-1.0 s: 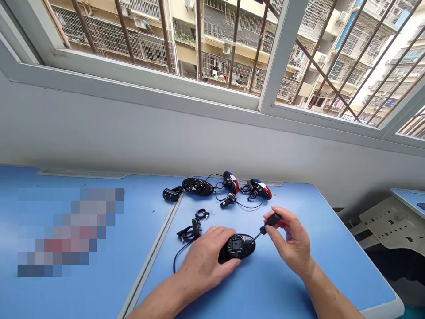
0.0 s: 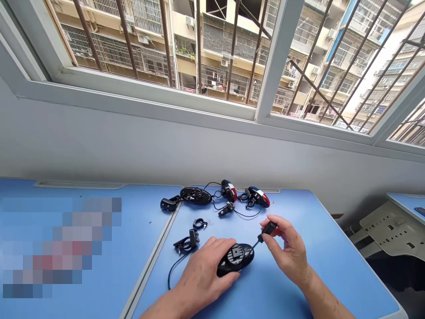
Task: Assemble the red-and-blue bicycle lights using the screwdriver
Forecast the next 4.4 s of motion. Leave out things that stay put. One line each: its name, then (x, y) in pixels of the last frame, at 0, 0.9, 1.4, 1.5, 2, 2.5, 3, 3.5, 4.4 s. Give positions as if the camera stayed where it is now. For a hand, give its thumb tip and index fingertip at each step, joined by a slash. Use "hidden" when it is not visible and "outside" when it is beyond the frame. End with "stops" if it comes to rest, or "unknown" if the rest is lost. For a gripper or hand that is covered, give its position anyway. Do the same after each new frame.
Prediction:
left hand: (230, 273)/(238, 250) (232, 282)/(238, 250) (231, 274)/(240, 251) stops
right hand: (267, 236)/(268, 219) (265, 238)/(265, 228) (267, 236)/(266, 224) stops

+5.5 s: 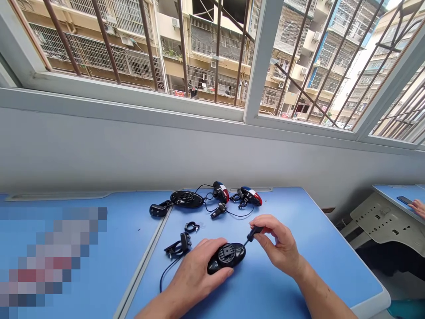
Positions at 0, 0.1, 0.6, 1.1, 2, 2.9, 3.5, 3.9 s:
right hand: (259, 235)/(253, 227) (260, 234)/(254, 226) (259, 231)/(257, 220) (258, 233)/(255, 222) (255, 235)/(255, 221) (257, 232)/(256, 219) (260, 228)/(258, 218) (261, 225)/(260, 217)

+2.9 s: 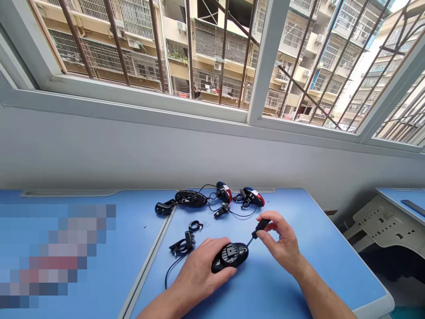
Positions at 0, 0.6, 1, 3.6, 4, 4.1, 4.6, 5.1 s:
black-handled screwdriver: (258, 229) (261, 229) (262, 227) (259, 231) (255, 228) (251, 228) (235, 216) (241, 217)
black oval bicycle light with cable: (230, 256) (231, 255) (231, 256) (227, 258) (223, 253) (223, 253) (219, 240) (218, 243)
left hand: (229, 268)/(233, 252) (228, 267)/(232, 250) (228, 268)/(233, 252) (228, 275)/(231, 251) (224, 270)/(222, 251) (222, 270)/(220, 253) (215, 253)/(223, 230) (219, 255)/(224, 232)
right hand: (261, 232)/(260, 219) (264, 228)/(263, 218) (265, 225)/(264, 217) (264, 230)/(265, 219) (261, 229)/(258, 219) (257, 229)/(254, 220) (239, 215)/(233, 207) (244, 219)/(242, 209)

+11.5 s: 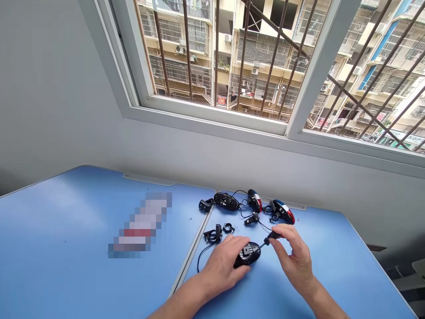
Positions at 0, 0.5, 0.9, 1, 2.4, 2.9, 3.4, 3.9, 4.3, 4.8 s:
black-handled screwdriver: (270, 237) (268, 237) (271, 237) (270, 236) (270, 240) (272, 242) (271, 241) (273, 243) stops
right hand: (275, 238)/(273, 230) (272, 240)/(270, 227) (276, 239)/(270, 230) (276, 239)/(271, 228) (281, 244)/(274, 232) (277, 243)/(276, 235) (277, 244)/(275, 238) (275, 245)/(274, 238) (281, 250)/(270, 231) (274, 246)/(273, 232)

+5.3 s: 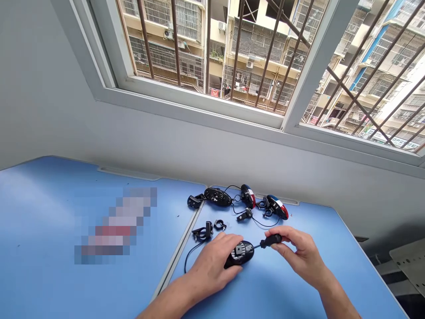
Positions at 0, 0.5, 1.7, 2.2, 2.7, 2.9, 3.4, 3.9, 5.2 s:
right hand: (274, 243)/(268, 235) (278, 243)/(267, 225) (270, 240)/(274, 241) (282, 243)/(270, 227) (273, 241)/(268, 230) (280, 244)/(269, 229) (273, 244)/(269, 225) (270, 243)/(273, 241) (278, 243)/(269, 233)

